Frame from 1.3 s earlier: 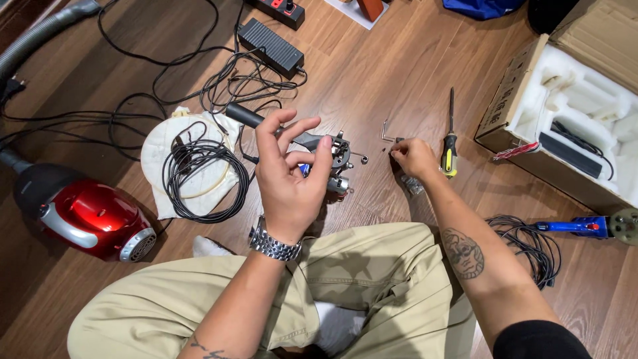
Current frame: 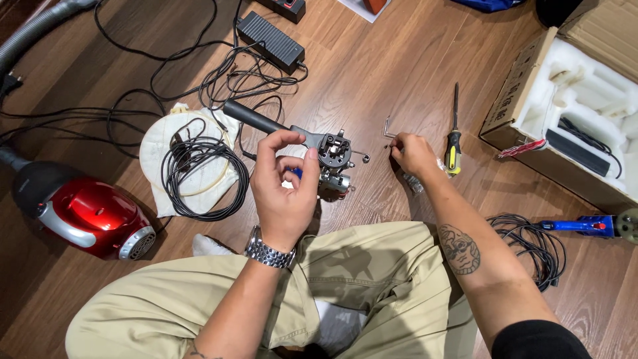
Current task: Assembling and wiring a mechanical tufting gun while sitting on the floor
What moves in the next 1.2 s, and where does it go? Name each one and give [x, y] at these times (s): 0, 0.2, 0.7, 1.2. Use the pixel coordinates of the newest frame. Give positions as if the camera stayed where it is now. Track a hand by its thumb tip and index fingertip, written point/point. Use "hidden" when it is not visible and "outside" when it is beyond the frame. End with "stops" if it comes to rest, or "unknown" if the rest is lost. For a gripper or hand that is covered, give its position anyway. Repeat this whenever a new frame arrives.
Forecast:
small dark screw: hidden hidden [390, 147] [409, 149]
left hand: [311, 151]/[297, 138] [312, 152]/[298, 139] [310, 157]/[297, 146] [327, 186]/[299, 162]
right hand: [395, 151]/[396, 147] [395, 152]/[394, 147] [395, 153]/[393, 147] [408, 155]/[398, 145]

